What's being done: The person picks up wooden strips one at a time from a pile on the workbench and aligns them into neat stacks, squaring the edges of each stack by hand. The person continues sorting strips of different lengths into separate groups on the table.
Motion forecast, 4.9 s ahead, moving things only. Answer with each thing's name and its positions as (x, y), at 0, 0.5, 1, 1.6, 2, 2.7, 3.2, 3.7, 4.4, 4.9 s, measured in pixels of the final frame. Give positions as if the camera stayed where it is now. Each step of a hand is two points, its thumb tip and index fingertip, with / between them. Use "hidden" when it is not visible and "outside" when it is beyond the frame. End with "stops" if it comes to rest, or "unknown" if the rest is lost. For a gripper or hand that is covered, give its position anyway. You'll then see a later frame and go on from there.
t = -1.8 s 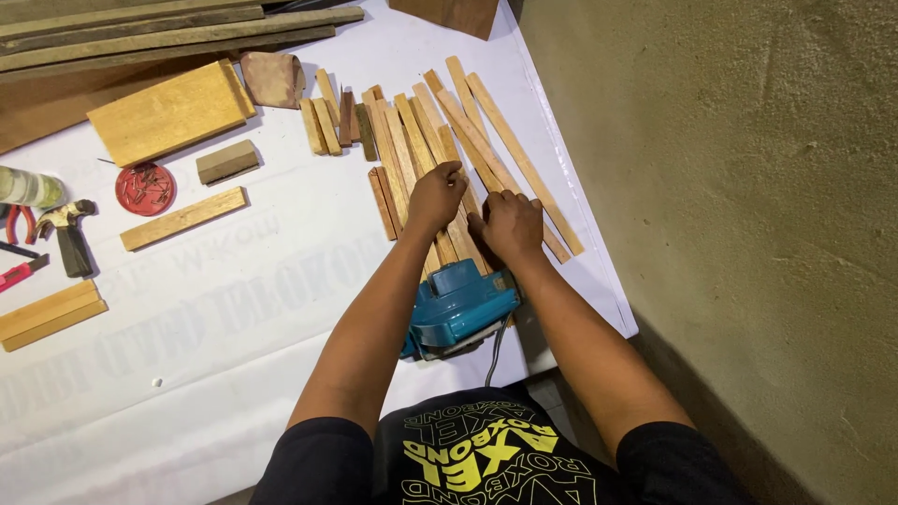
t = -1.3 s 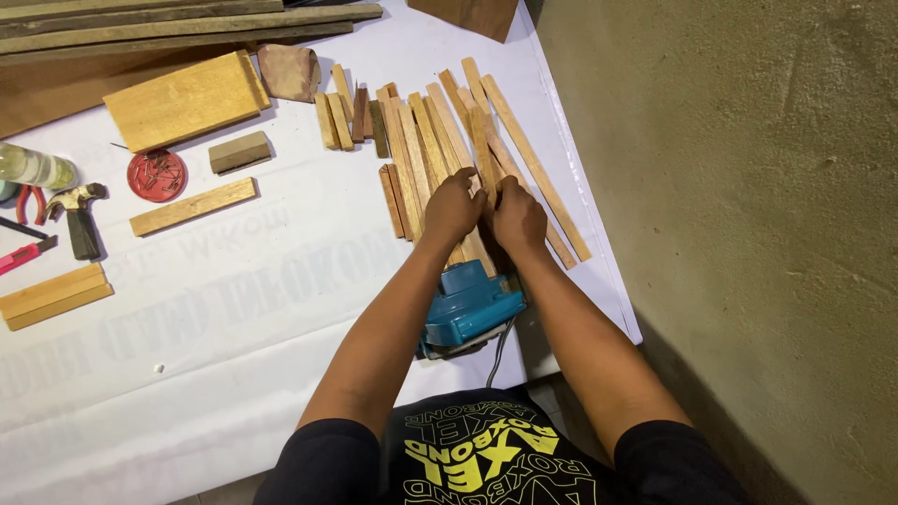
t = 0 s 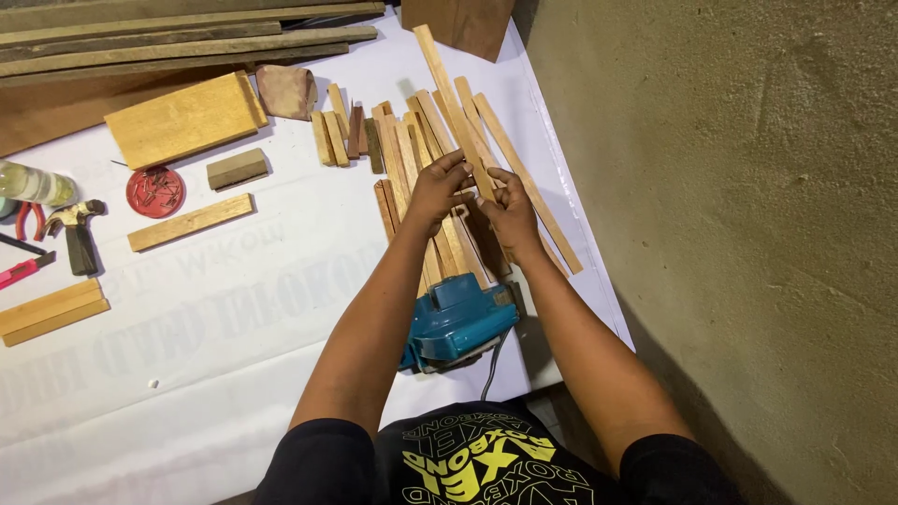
thin light wooden strip: (467, 143) (462, 142) (457, 174) hidden hidden hidden hidden hidden hidden hidden
thin pinkish wooden strip: (507, 191) (507, 191) (507, 191) (499, 191) (472, 174) (441, 173) (408, 185) (277, 226) (120, 305) (81, 341)
left hand: (468, 166)/(465, 153) (458, 156)/(454, 136) (460, 193)/(421, 153) (487, 182)/(471, 167) (459, 165)/(453, 159) (421, 178)/(422, 151) (391, 188)/(390, 170) (259, 218)/(261, 206) (106, 320)/(45, 313) (62, 356)/(45, 344)
right hand: (478, 201)/(488, 172) (473, 194)/(471, 176) (470, 222)/(480, 206) (509, 209)/(514, 187) (495, 205)/(499, 180) (495, 193)/(498, 169) (460, 201)/(461, 184) (329, 240)/(326, 222) (171, 310)/(166, 296) (125, 341)/(118, 329)

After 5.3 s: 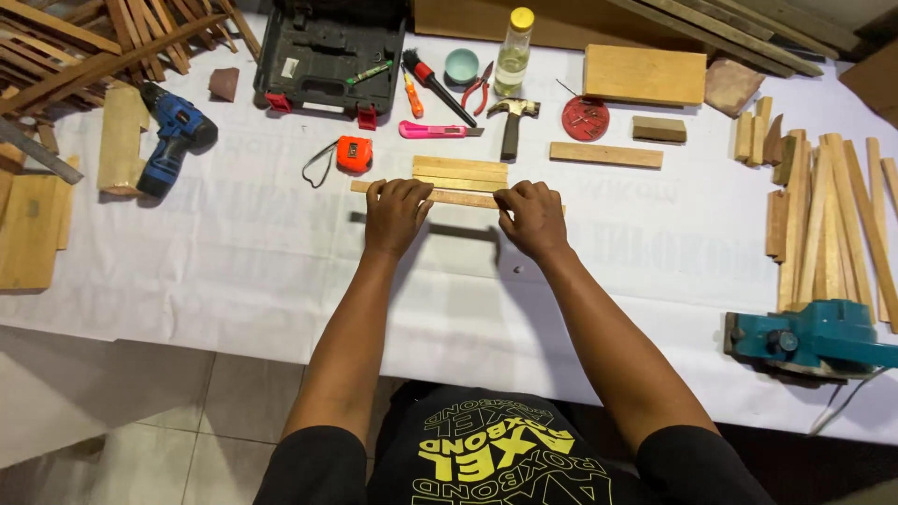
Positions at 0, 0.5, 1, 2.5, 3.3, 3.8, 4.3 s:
thin pinkish wooden strip: (457, 198) (443, 203) (440, 206) (382, 205) stops
left hand: (430, 203)/(428, 188) (408, 201)/(409, 187) (403, 200)/(406, 189) (670, 301)/(682, 278) (797, 269)/(812, 242) (816, 260)/(821, 237) (795, 253)/(795, 228)
right hand: (503, 213)/(498, 200) (473, 205)/(473, 196) (470, 203)/(469, 195) (711, 305)/(726, 291) (861, 275)/(885, 254) (834, 265)/(845, 249) (798, 267)/(805, 248)

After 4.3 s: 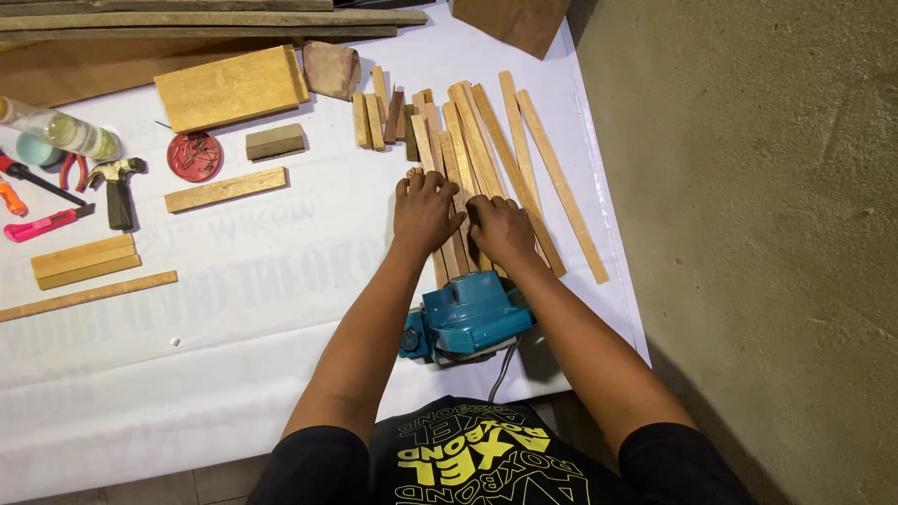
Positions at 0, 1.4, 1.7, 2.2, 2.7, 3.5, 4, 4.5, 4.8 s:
thin golden-brown wooden strip: (518, 180) (512, 163) (503, 169) (484, 173) (476, 174) (445, 185) (438, 179) (442, 184) (409, 191)
left hand: (460, 216)/(451, 190) (505, 201)/(503, 179) (498, 186)/(492, 174) (480, 176)/(476, 173) (470, 171)/(467, 177) (432, 180)/(435, 166) (419, 178)/(419, 176) (422, 189)/(421, 172) (386, 198)/(390, 181)
right hand: (474, 226)/(474, 204) (535, 199)/(533, 185) (516, 201)/(514, 190) (503, 205)/(500, 192) (499, 207)/(509, 189) (480, 217)/(482, 199) (482, 220)/(491, 184) (472, 206)/(467, 189) (437, 209)/(431, 191)

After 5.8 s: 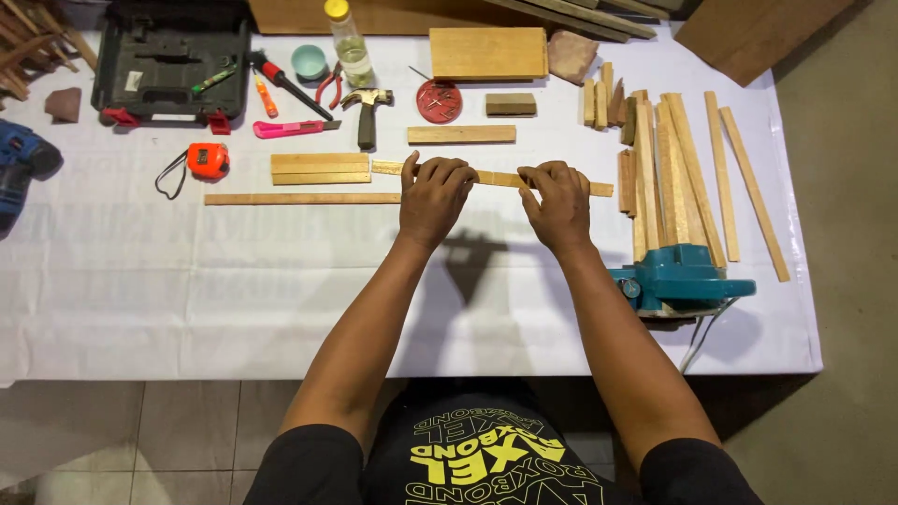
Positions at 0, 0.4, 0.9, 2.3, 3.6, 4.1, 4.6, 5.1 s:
thin golden-brown wooden strip: (492, 178) (420, 195) (327, 199) (321, 207) (285, 225) stops
left hand: (470, 181)/(470, 177) (391, 200)/(389, 193) (290, 205)/(286, 196) (277, 207)/(276, 194) (415, 235)/(418, 211) (480, 252)/(488, 229) (535, 250)/(547, 228) (668, 218)/(682, 190)
right hand: (521, 193)/(521, 173) (450, 205)/(445, 189) (353, 202)/(343, 192) (332, 198)/(332, 187) (440, 240)/(441, 215) (502, 259)/(506, 234) (553, 251)/(565, 227) (682, 219)/(700, 192)

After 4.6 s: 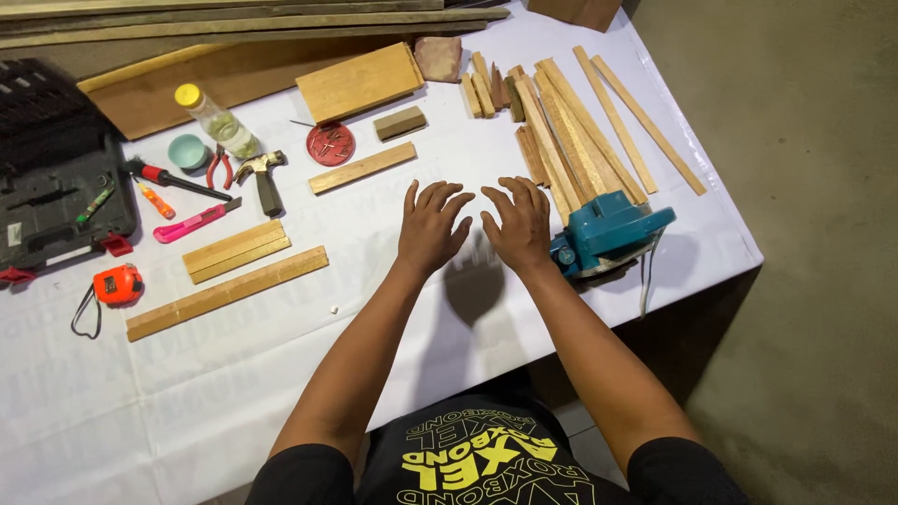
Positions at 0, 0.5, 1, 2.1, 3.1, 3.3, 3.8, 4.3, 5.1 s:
thin pale wooden strip: (615, 119) (615, 119) (615, 119) (615, 119) (617, 90) (614, 103) (602, 116) (582, 126) (562, 136)
left hand: (467, 221)/(470, 197) (575, 151)/(576, 122) (601, 125)/(602, 100) (598, 141)/(593, 117) (613, 116)/(612, 94) (607, 114)/(613, 92) (597, 124)/(594, 108) (580, 132)/(571, 126) (556, 146)/(549, 132)
right hand: (484, 216)/(485, 189) (585, 147)/(590, 118) (622, 126)/(625, 99) (607, 137)/(601, 119) (632, 129)/(635, 106) (635, 132)/(637, 110) (636, 126)/(644, 106) (618, 120)/(620, 112) (588, 142)/(591, 119)

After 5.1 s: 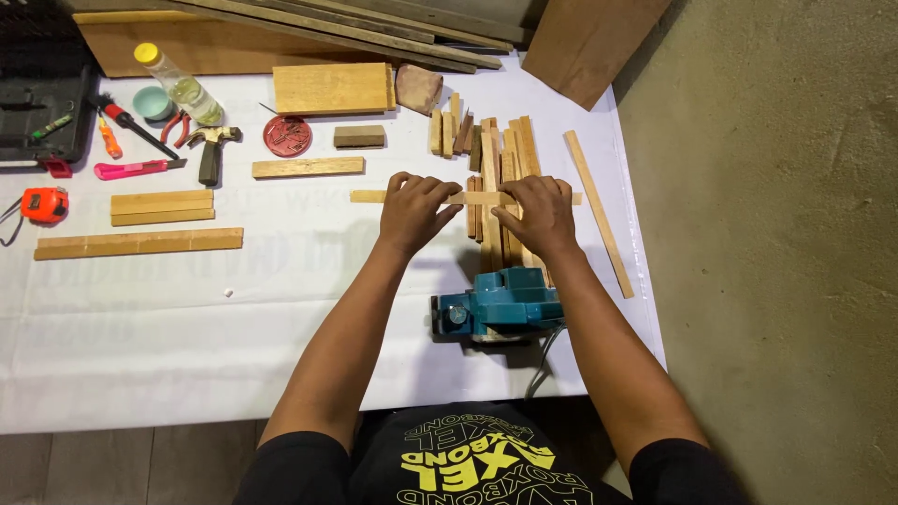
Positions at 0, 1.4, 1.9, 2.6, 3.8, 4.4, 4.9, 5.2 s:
long tan wooden strip: hidden (539, 187) (542, 190) (542, 158) (549, 153) (564, 164) (556, 170) (556, 170)
left hand: (460, 206)/(454, 190) (527, 197)/(519, 182) (525, 205)/(527, 178) (535, 151)/(530, 151) (543, 157)/(536, 155) (526, 181)/(530, 167) (529, 188)/(521, 167) (515, 173)/(501, 165)
right hand: (494, 212)/(503, 190) (539, 203)/(551, 199) (538, 205)/(550, 195) (558, 176)/(549, 167) (560, 179)/(554, 175) (560, 192)/(565, 177) (532, 201)/(551, 198) (531, 195)/(549, 185)

